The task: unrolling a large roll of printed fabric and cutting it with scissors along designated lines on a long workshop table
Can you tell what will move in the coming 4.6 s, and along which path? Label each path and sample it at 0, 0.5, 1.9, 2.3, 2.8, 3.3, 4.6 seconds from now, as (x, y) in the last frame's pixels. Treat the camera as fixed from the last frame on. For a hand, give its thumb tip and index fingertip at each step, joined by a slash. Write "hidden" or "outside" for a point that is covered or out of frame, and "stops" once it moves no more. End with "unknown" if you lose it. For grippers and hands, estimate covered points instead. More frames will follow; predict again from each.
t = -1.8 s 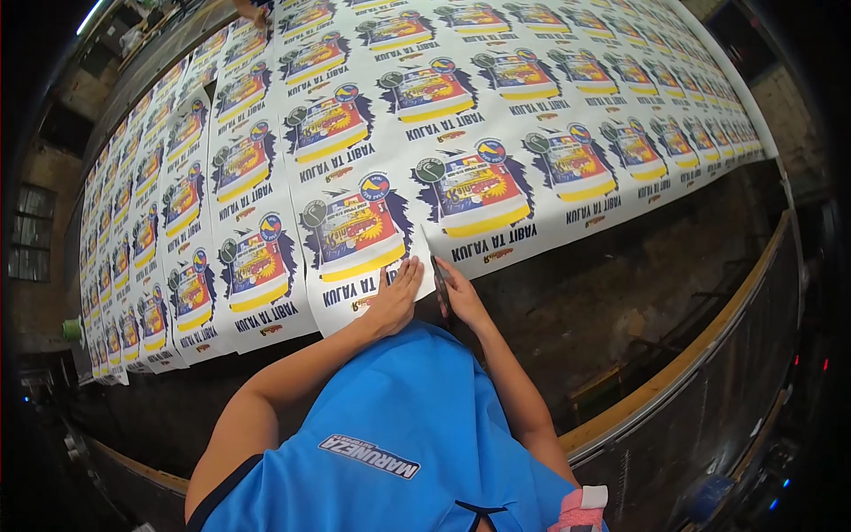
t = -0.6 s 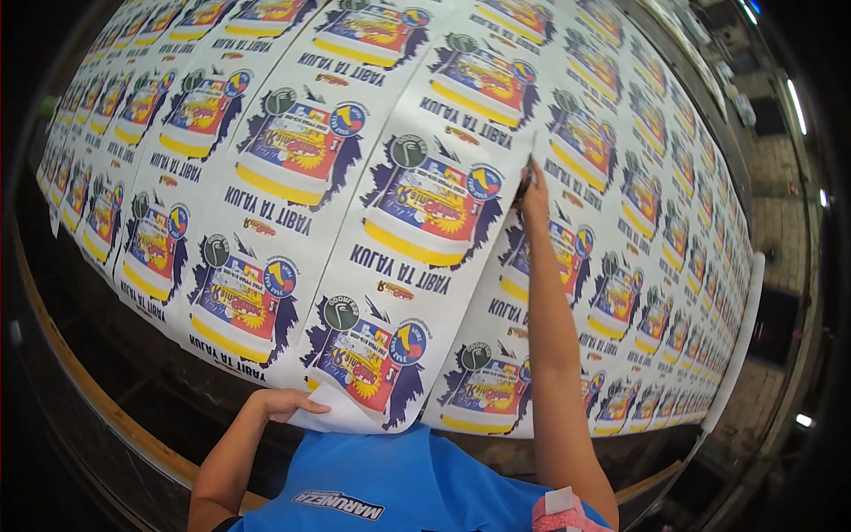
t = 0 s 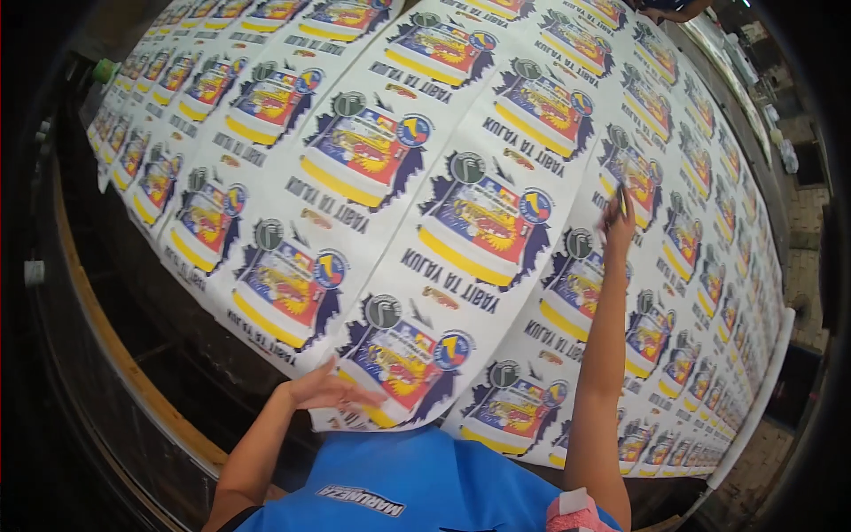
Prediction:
black-handled scissors: (620, 202) (579, 470) (495, 487) (534, 444) (580, 379) (624, 299) (649, 435)
printed fabric strip: (485, 219) (479, 237) (484, 225) stops
printed fabric strip: hidden hidden (576, 323) (577, 340) (596, 336) (606, 310) (587, 293)
left hand: (347, 375)/(377, 397) (386, 417)/(392, 374) (482, 455)/(514, 449) (483, 471)/(514, 462) (501, 477)/(513, 467) (498, 469)/(480, 457) (489, 429)/(491, 408)
right hand: (615, 205)/(623, 189) (582, 471)/(590, 472) (494, 490)/(506, 475) (528, 449)/(541, 433) (575, 383)/(587, 365) (623, 299)/(630, 285) (648, 433)/(655, 431)

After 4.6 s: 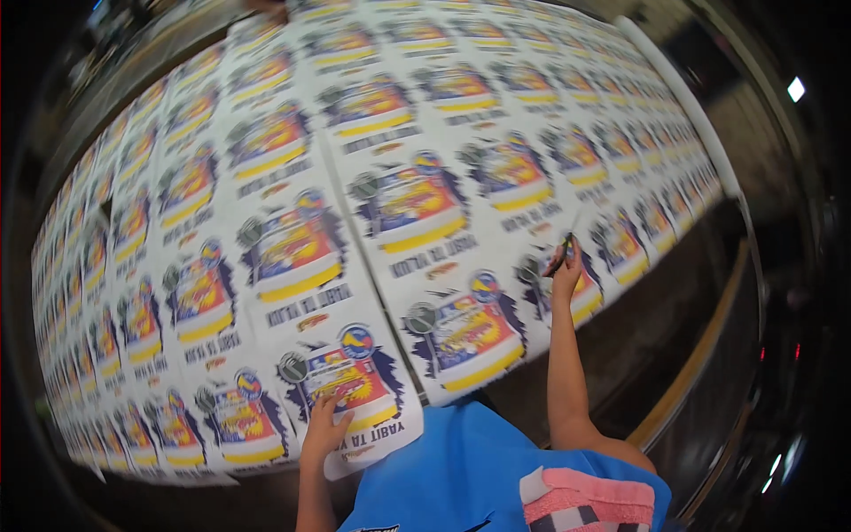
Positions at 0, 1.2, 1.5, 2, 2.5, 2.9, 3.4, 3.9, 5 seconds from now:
black-handled scissors: (564, 250) (548, 395) (551, 396) (529, 332) (497, 256) (467, 190) (432, 119) (440, 96) (586, 315)
printed fabric strip: hidden (455, 241) (455, 244) (467, 235) (446, 205) (425, 189) (408, 183) (412, 185) (416, 209)
left hand: (352, 416)/(341, 398) (500, 384)/(515, 354) (502, 387)/(517, 358) (506, 400)/(529, 365) (506, 394)/(500, 377) (483, 399)/(480, 395) (477, 405)/(480, 397) (464, 389)/(479, 387) (514, 364)/(491, 325)
right hand: (557, 250)/(568, 239) (549, 409)/(541, 394) (550, 406)/(546, 383) (530, 343)/(525, 321) (495, 263)/(493, 240) (466, 199)/(463, 183) (428, 121)/(426, 114) (441, 95)/(433, 91) (594, 309)/(582, 309)

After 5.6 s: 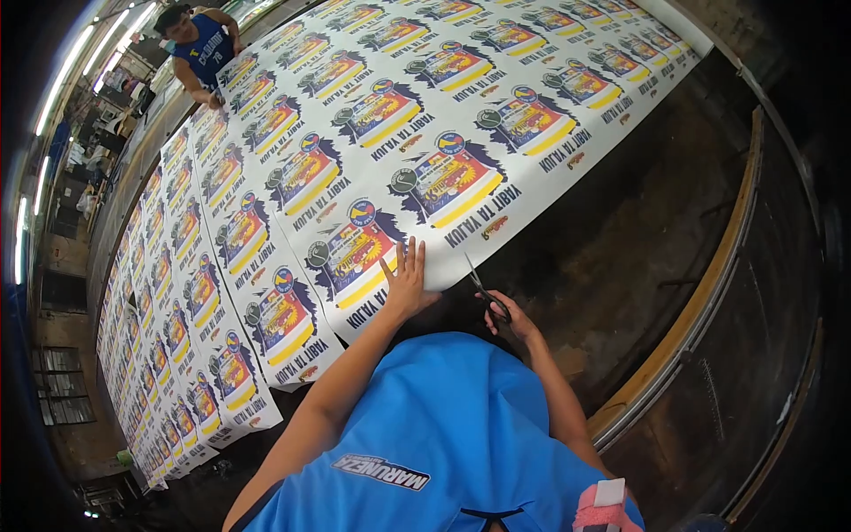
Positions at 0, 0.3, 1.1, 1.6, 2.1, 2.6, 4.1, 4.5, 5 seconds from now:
black-handled scissors: (484, 291) (472, 295) (453, 280) (419, 233) (372, 174) (340, 125) (589, 151) (535, 232) (573, 216)
printed fabric strip: (306, 180) (307, 181) (305, 185) (292, 174) (278, 156) (276, 161) (305, 166) stops
left hand: (437, 297)/(422, 244) (421, 298)/(417, 249) (411, 310)/(425, 275) (394, 302)/(422, 275) (380, 294)/(409, 276) (355, 316)/(379, 304) (409, 229)/(390, 214) (467, 205)/(438, 181) (517, 217)/(515, 177)
right hand: (492, 303)/(479, 298) (477, 304)/(466, 296) (459, 293)/(454, 272) (418, 239)/(414, 222) (372, 179)/(368, 166) (336, 126)/(337, 120) (586, 150)/(588, 145) (539, 228)/(534, 226) (587, 227)/(564, 218)

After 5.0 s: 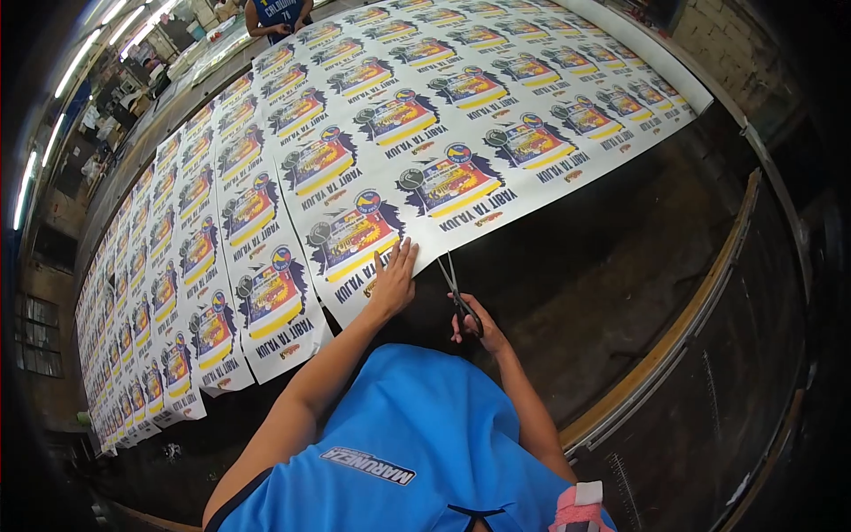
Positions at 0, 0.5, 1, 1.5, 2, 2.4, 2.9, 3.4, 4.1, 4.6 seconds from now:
black-handled scissors: (457, 297) (459, 294) (422, 235) (390, 178) (365, 127) (353, 105) (337, 90) (485, 132) (556, 230) (564, 234)
printed fabric strip: (319, 170) (321, 174) (320, 167) (311, 150) (296, 146) (292, 148) (297, 145) (303, 153) (323, 158) (322, 164)
left hand: (413, 285)/(414, 246) (407, 289)/(419, 260) (400, 289)/(421, 264) (382, 269)/(394, 280) (349, 272)/(368, 282) (351, 289)/(365, 292) (339, 283)/(359, 291) (366, 247)/(378, 255) (407, 242)/(383, 227) (532, 230)/(520, 188)
right hand: (466, 312)/(452, 296) (459, 305)/(454, 283) (418, 236)/(415, 222) (388, 183)/(386, 172) (364, 131)/(363, 125) (352, 105)/(348, 101) (334, 91)/(336, 88) (478, 126)/(477, 121) (561, 219)/(554, 224) (570, 237)/(555, 234)

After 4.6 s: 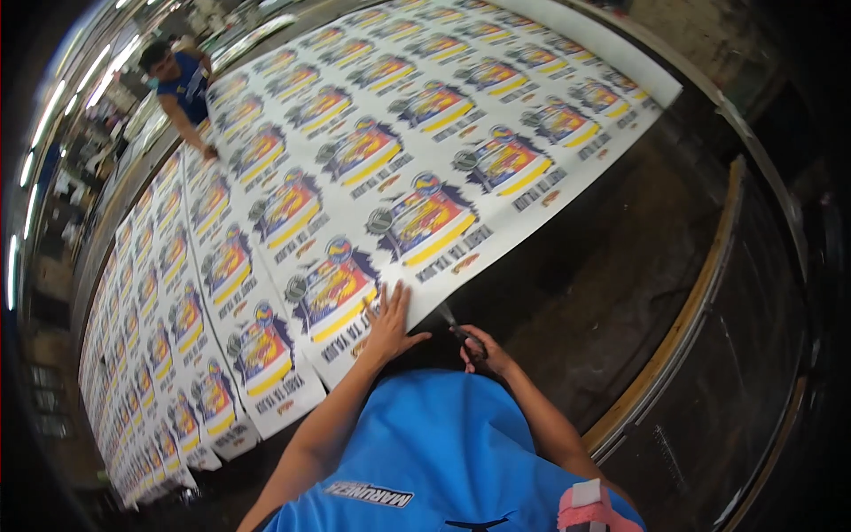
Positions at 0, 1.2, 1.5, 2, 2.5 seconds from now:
black-handled scissors: (461, 334) (406, 290) (380, 254) (340, 191) (314, 146)
printed fabric strip: (287, 210) (292, 228) (286, 218) (270, 203) (272, 201)
left hand: (424, 333)/(405, 288) (394, 342)/(395, 310) (374, 330)/(382, 312) (336, 339)/(355, 356) (337, 349)/(362, 357)
right hand: (465, 339)/(453, 331) (402, 293)/(399, 275) (376, 258)/(373, 240) (333, 193)/(335, 183) (304, 145)/(308, 141)

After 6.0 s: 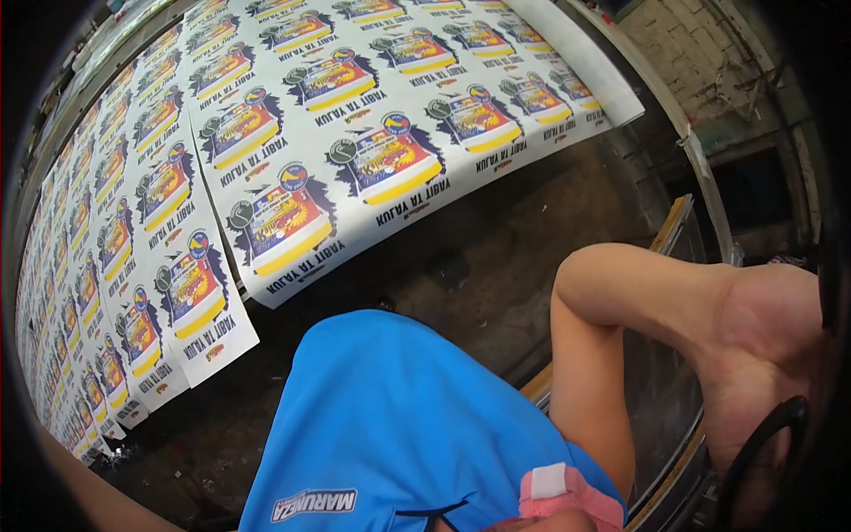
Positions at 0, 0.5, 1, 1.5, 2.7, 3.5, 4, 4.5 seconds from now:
black-handled scissors: hidden hidden hidden (763, 425) (394, 282) (333, 169) (296, 113) (275, 70)
printed fabric strip: hidden hidden hidden hidden (240, 138) (240, 131) (249, 140) (264, 153)

